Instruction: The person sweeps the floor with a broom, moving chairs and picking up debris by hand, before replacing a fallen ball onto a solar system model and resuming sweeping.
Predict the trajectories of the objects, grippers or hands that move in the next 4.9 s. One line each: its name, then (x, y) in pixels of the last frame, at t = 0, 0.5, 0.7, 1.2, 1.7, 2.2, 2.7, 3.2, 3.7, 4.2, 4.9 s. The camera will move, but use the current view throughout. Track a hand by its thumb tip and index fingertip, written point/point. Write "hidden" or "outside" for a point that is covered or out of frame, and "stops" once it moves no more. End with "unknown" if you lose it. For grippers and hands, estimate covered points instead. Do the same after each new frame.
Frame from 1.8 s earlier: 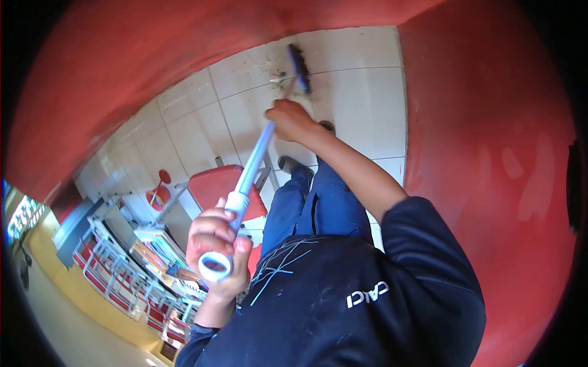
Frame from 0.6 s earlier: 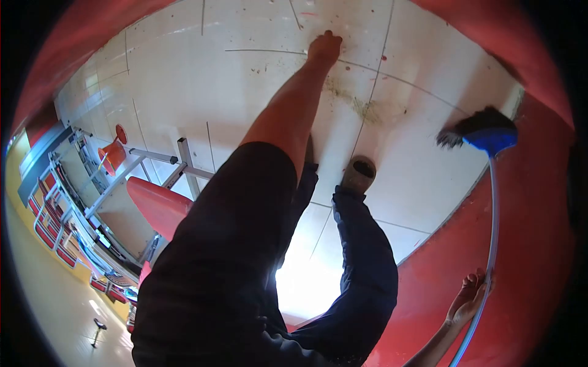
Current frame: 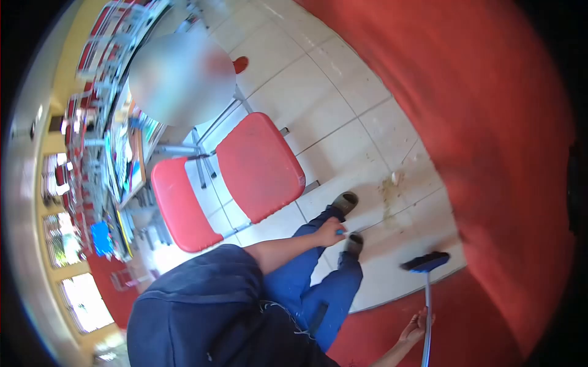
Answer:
blue broom with black bristles: (429, 312) (385, 342) (281, 309) (197, 301) (148, 262) (140, 268) (144, 273) (143, 282) (145, 309) (149, 315) (144, 309)
small teal ball: (340, 232) (223, 298) (191, 313) (150, 329) (153, 341) (122, 313) (103, 267) (108, 240) (110, 237) (105, 243) (105, 239)
left hand: (343, 238)/(344, 232) (233, 296)/(230, 292) (200, 308)/(199, 306) (152, 324)/(154, 322) (154, 341)/(156, 340) (125, 313)/(126, 312) (105, 266)/(105, 264) (110, 240)/(109, 238) (112, 238)/(111, 234) (114, 260)/(114, 256) (111, 236)/(111, 234)
right hand: (425, 317)/(434, 311) (400, 343)/(393, 341) (322, 345)/(320, 345) (196, 302)/(202, 301) (148, 265)/(152, 264) (139, 267)/(142, 267) (143, 273)/(145, 270) (140, 280)/(144, 277) (143, 308)/(147, 306) (147, 313)/(150, 313) (143, 307)/(145, 308)

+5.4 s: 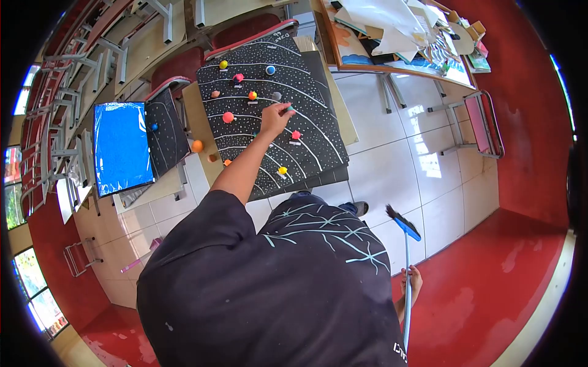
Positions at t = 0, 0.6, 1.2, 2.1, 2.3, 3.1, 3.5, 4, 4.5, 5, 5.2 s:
blue broom with black bristles: (408, 273) (410, 274) (421, 274) (430, 292) (449, 293) (503, 252) (510, 246) (506, 247) (507, 232) (508, 227) (520, 219)
red chair with metal frame: (481, 125) (481, 125) (481, 125) (481, 125) (481, 125) (473, 128) (461, 139) (428, 162) (398, 186) (393, 180) (393, 180)
left hand: (294, 113)/(290, 104) (296, 115)/(292, 107) (351, 167)/(347, 154) (468, 148)/(463, 146) (500, 134)/(492, 133) (483, 135)/(481, 135) (475, 152)/(471, 152) (441, 185)/(439, 184) (407, 227)/(397, 228) (502, 228)/(503, 223) (503, 215)/(502, 214)
right hand: (413, 269)/(410, 265) (415, 268)/(412, 266) (426, 270)/(420, 270) (432, 290)/(431, 287) (452, 292)/(449, 289) (505, 251)/(503, 249) (512, 246)/(510, 243) (507, 248)/(505, 242) (508, 231)/(503, 224) (517, 228)/(513, 226) (550, 239)/(547, 233)

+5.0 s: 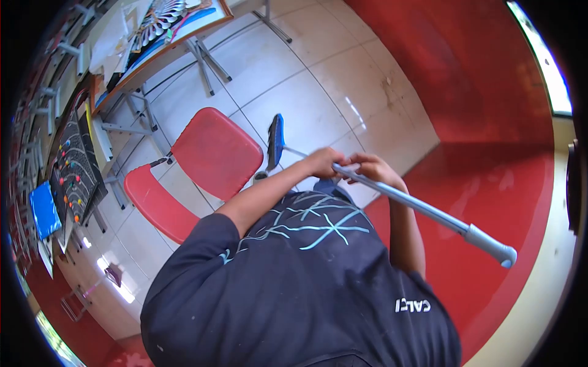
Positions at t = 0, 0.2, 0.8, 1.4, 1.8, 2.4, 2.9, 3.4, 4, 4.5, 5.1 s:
blue broom with black bristles: (342, 171) (371, 143) (338, 64) outside outside (369, 10) (382, 15) (427, 11) (367, 90) (383, 71) (393, 87)
left hand: (340, 176)/(340, 166) (358, 150)/(356, 148) (323, 82)/(317, 81) (361, 16)/(357, 15) (353, 13)/(349, 12) (364, 34)/(364, 32) (378, 39)/(375, 38) (442, 27)/(436, 24) (394, 58)/(397, 53) (397, 48)/(397, 47) (415, 53)/(413, 53)
right hand: (359, 167)/(349, 166) (500, 165)/(480, 150) (404, 48)/(402, 53) outside outside outside (416, 2)/(418, 4) (432, 11)/(458, 19) (344, 105)/(338, 109) (367, 75)/(371, 76) (370, 95)/(371, 100)

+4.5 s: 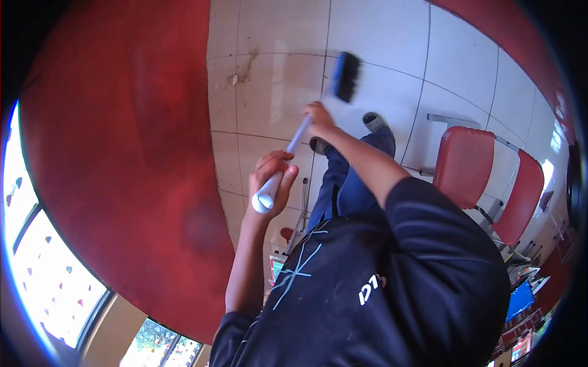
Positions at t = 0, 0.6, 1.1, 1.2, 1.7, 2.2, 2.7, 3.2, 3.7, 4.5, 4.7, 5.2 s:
blue broom with black bristles: (307, 122) (324, 97) (226, 43) (205, 40) (311, 6) (160, 68) (195, 27) (121, 70) (147, 94) (186, 99) (182, 169) (175, 198)
left hand: (294, 168)/(289, 167) (263, 145)/(261, 145) (238, 40)/(219, 52) (202, 28)/(186, 48) (267, 8)/(259, 14) (118, 77)/(117, 97) (148, 56)/(148, 61) (72, 98)/(80, 104) (112, 99)/(110, 110) (154, 139)/(158, 143) (157, 197)/(160, 204) (163, 239)/(168, 245)
right hand: (309, 120)/(306, 115) (339, 98)/(343, 93) (234, 64)/(235, 61) (216, 63)/(219, 61) (333, 20)/(336, 19) (191, 82)/(194, 78) (233, 24)/(232, 23) (157, 66)/(157, 65) (179, 89)/(178, 90) (217, 78)/(217, 70) (212, 153)/(210, 153) (199, 173)/(197, 173)

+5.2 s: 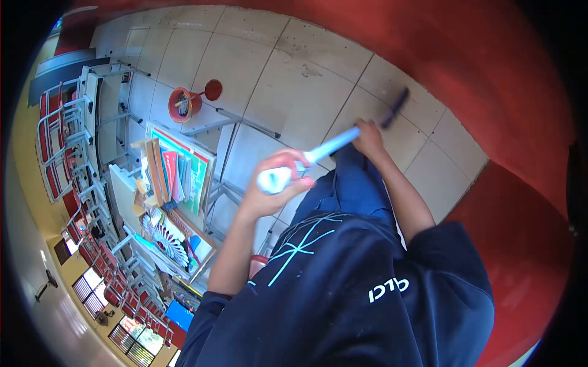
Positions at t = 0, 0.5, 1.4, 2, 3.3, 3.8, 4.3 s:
blue broom with black bristles: (354, 134) (318, 66) (265, 72) (184, 41) (153, 16) (142, 12) (157, 19)
left hand: (312, 184)/(292, 181) (281, 55)/(271, 55) (213, 63)/(206, 65) (135, 69)/(126, 73) (115, 21)/(110, 26) (129, 13)/(122, 17) (136, 13)/(132, 14)
right hand: (356, 135)/(358, 128) (331, 82)/(335, 76) (291, 89)/(295, 87) (214, 53)/(214, 48) (181, 27)/(183, 24) (158, 17)/(157, 16) (176, 26)/(177, 25)

